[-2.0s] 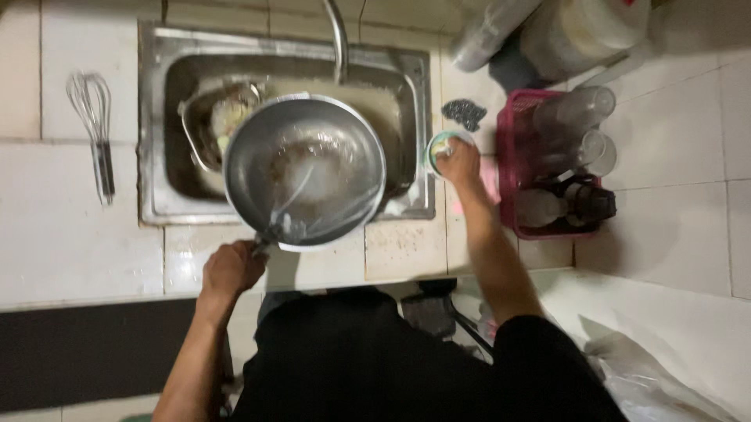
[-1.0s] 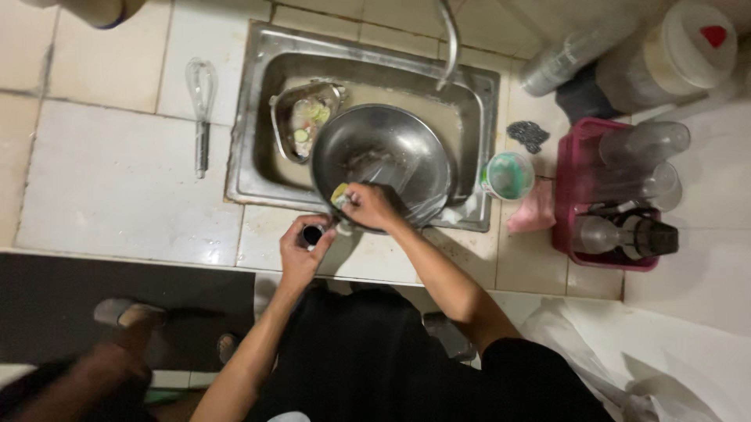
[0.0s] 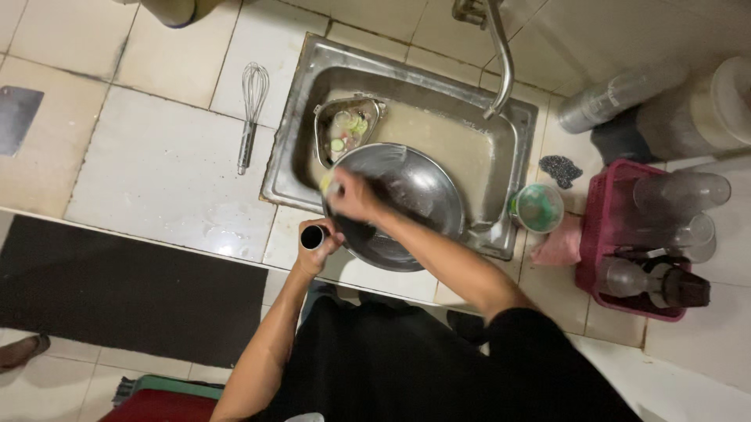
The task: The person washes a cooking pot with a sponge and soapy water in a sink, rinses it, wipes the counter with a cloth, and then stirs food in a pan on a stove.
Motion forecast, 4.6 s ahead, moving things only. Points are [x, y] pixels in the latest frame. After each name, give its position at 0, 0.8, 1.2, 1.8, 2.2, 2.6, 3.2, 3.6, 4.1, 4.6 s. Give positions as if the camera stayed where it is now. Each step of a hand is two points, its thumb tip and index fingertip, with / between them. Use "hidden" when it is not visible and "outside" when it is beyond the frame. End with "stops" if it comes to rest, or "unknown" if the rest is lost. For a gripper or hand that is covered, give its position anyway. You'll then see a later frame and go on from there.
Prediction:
steel wok with blackened underside: [395, 206] [376, 181] [387, 202] [392, 198] [386, 187] [387, 194] [383, 198] [397, 201] [395, 187] [400, 186]
yellow dish sponge: [330, 184] [399, 232] [329, 169] [333, 200] [451, 169] [330, 208] [390, 131] [317, 190] [338, 203] [358, 216]
left hand: [338, 238]/[331, 242] [334, 233]/[325, 242] [329, 229]/[322, 236] [331, 229]/[323, 236] [338, 229]/[328, 236] [336, 230]/[326, 238] [331, 235]/[327, 239] [344, 238]/[335, 240] [353, 232]/[342, 237] [352, 232]/[344, 237]
right hand: [331, 192]/[328, 181] [402, 237]/[402, 230] [329, 173]/[330, 169] [338, 211]/[333, 203] [425, 183]/[424, 180] [337, 218]/[332, 213] [384, 143]/[391, 119] [327, 197]/[318, 186] [447, 187]/[454, 170] [354, 221]/[355, 219]

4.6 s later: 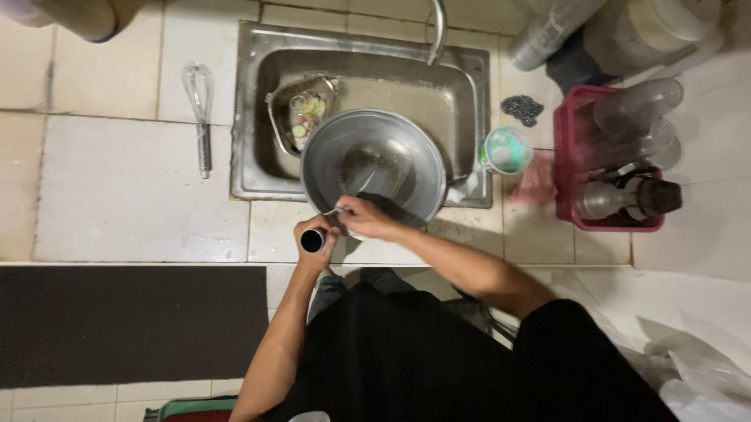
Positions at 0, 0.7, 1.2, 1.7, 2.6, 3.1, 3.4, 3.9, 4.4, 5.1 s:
steel wok with blackened underside: [373, 172] [363, 178] [361, 177] [359, 172] [359, 179] [352, 182] [353, 181] [383, 158] [418, 123] [375, 100]
yellow dish sponge: [341, 211] [310, 186] [335, 189] [365, 191] [315, 186] [343, 216] [339, 213] [354, 190] [472, 124] [332, 93]
left hand: [336, 228]/[330, 235] [328, 233]/[322, 239] [325, 231]/[317, 238] [323, 226]/[317, 233] [322, 228]/[315, 233] [316, 228]/[310, 235] [295, 218]/[294, 231] [342, 229]/[344, 222] [362, 184]/[358, 184] [364, 175]/[341, 177]
right hand: [339, 217]/[339, 215] [318, 195]/[308, 177] [346, 197]/[337, 182] [372, 203]/[368, 189] [324, 193]/[321, 176] [346, 220]/[341, 208] [339, 214]/[340, 210] [356, 185]/[359, 189] [485, 115]/[479, 111] [340, 118]/[332, 106]

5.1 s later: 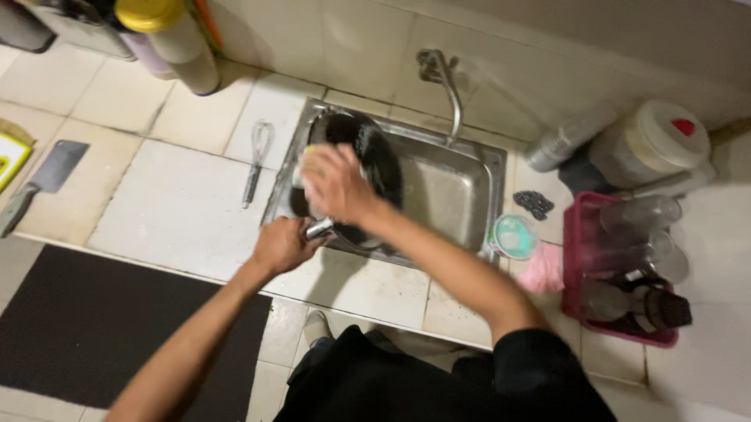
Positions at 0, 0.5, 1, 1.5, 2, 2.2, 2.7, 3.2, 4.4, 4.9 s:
steel wok with blackened underside: [351, 179] [314, 201] [360, 188] [366, 182] [356, 199] [358, 200] [364, 202] [357, 196] [335, 186] [346, 195]
yellow dish sponge: [307, 164] [368, 152] [439, 175] [347, 187] [329, 173] [315, 184] [309, 185] [402, 136] [356, 193] [423, 183]
left hand: [326, 239]/[308, 236] [274, 253]/[268, 265] [314, 241]/[305, 253] [344, 247]/[338, 250] [336, 269]/[328, 274] [336, 269]/[330, 271] [340, 266]/[335, 267] [334, 267]/[321, 275] [328, 255]/[318, 265] [330, 270]/[317, 279]
right hand: [310, 184]/[306, 174] [369, 147]/[362, 148] [447, 178]/[447, 173] [350, 212]/[341, 191] [341, 189]/[327, 178] [327, 193]/[315, 193] [312, 203]/[311, 195] [398, 133]/[396, 135] [357, 215]/[345, 199] [428, 182]/[429, 172]

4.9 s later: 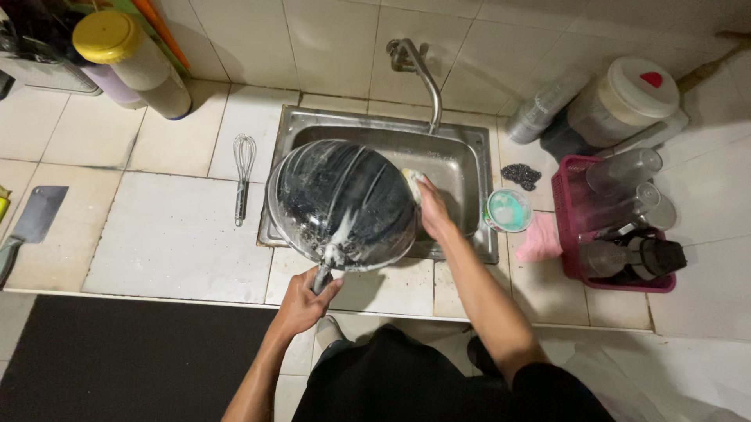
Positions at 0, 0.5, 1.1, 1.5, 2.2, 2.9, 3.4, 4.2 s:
steel wok with blackened underside: [344, 205] [343, 203] [351, 209] [352, 210] [374, 218] [350, 209] [389, 211] [405, 201]
yellow dish sponge: [414, 184] [387, 180] [393, 182] [410, 194] [396, 158] [476, 194] [516, 207] [600, 234]
left hand: [340, 281]/[328, 291] [344, 271]/[332, 281] [344, 284]/[333, 291] [347, 282]/[335, 290] [354, 290]/[347, 292] [343, 274]/[337, 281] [380, 281]/[372, 287] [368, 258]/[362, 248]
right hand: [418, 182]/[418, 173] [397, 164]/[383, 157] [389, 188]/[387, 174] [406, 214]/[398, 197] [390, 164]/[383, 155] [467, 203]/[465, 192] [455, 120]/[466, 105] [404, 120]/[401, 88]

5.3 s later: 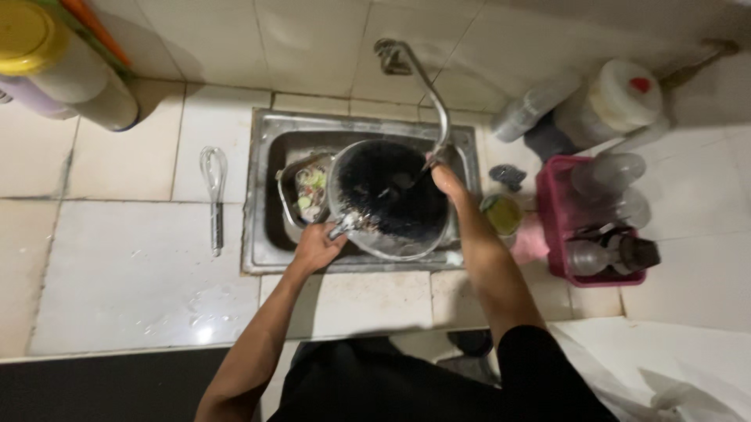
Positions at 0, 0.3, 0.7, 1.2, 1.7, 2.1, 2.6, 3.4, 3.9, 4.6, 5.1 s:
steel wok with blackened underside: [390, 199] [410, 167] [453, 162] [489, 153] [498, 147] [497, 153] [463, 143] [383, 151] [417, 181] [410, 173] [392, 156]
left hand: [345, 236]/[338, 230] [359, 207]/[350, 197] [391, 197]/[389, 194] [421, 180]/[416, 176] [431, 169]/[425, 165] [416, 194]/[417, 180] [399, 178]/[400, 174] [362, 200]/[355, 206] [380, 214]/[372, 211] [367, 210]/[360, 209] [366, 204]/[359, 205]
right hand: [434, 158]/[429, 155] [475, 153]/[461, 152] [527, 149]/[510, 149] [568, 142]/[543, 132] [577, 143]/[551, 130] [576, 145]/[549, 132] [537, 144]/[511, 144] [404, 170]/[426, 150] [379, 167]/[372, 166] [411, 121]/[411, 125] [426, 150]/[443, 140]

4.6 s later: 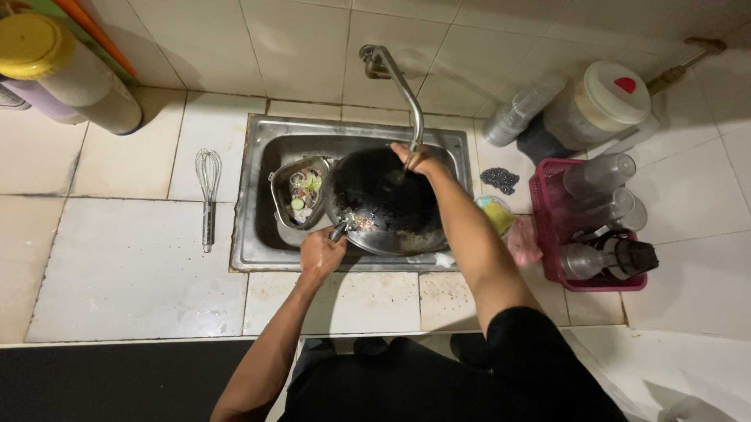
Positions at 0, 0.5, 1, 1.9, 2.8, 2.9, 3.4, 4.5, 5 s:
steel wok with blackened underside: [387, 200] [368, 184] [365, 188] [388, 201] [414, 151] [410, 147] [360, 183] [358, 197] [360, 188]
left hand: [343, 239]/[338, 238] [343, 233]/[337, 233] [337, 237]/[330, 229] [342, 223]/[329, 229] [334, 197]/[325, 193] [334, 173]/[320, 167] [270, 135]/[268, 148] [368, 110]/[346, 119] [278, 121]/[272, 129]
right hand: [392, 146]/[395, 149] [404, 177]/[422, 165] [360, 151]/[363, 135] [423, 145]/[404, 166] [473, 170]/[483, 128] [460, 184]/[480, 150] [417, 181]/[420, 180] [345, 203]/[349, 201] [409, 192]/[412, 194]

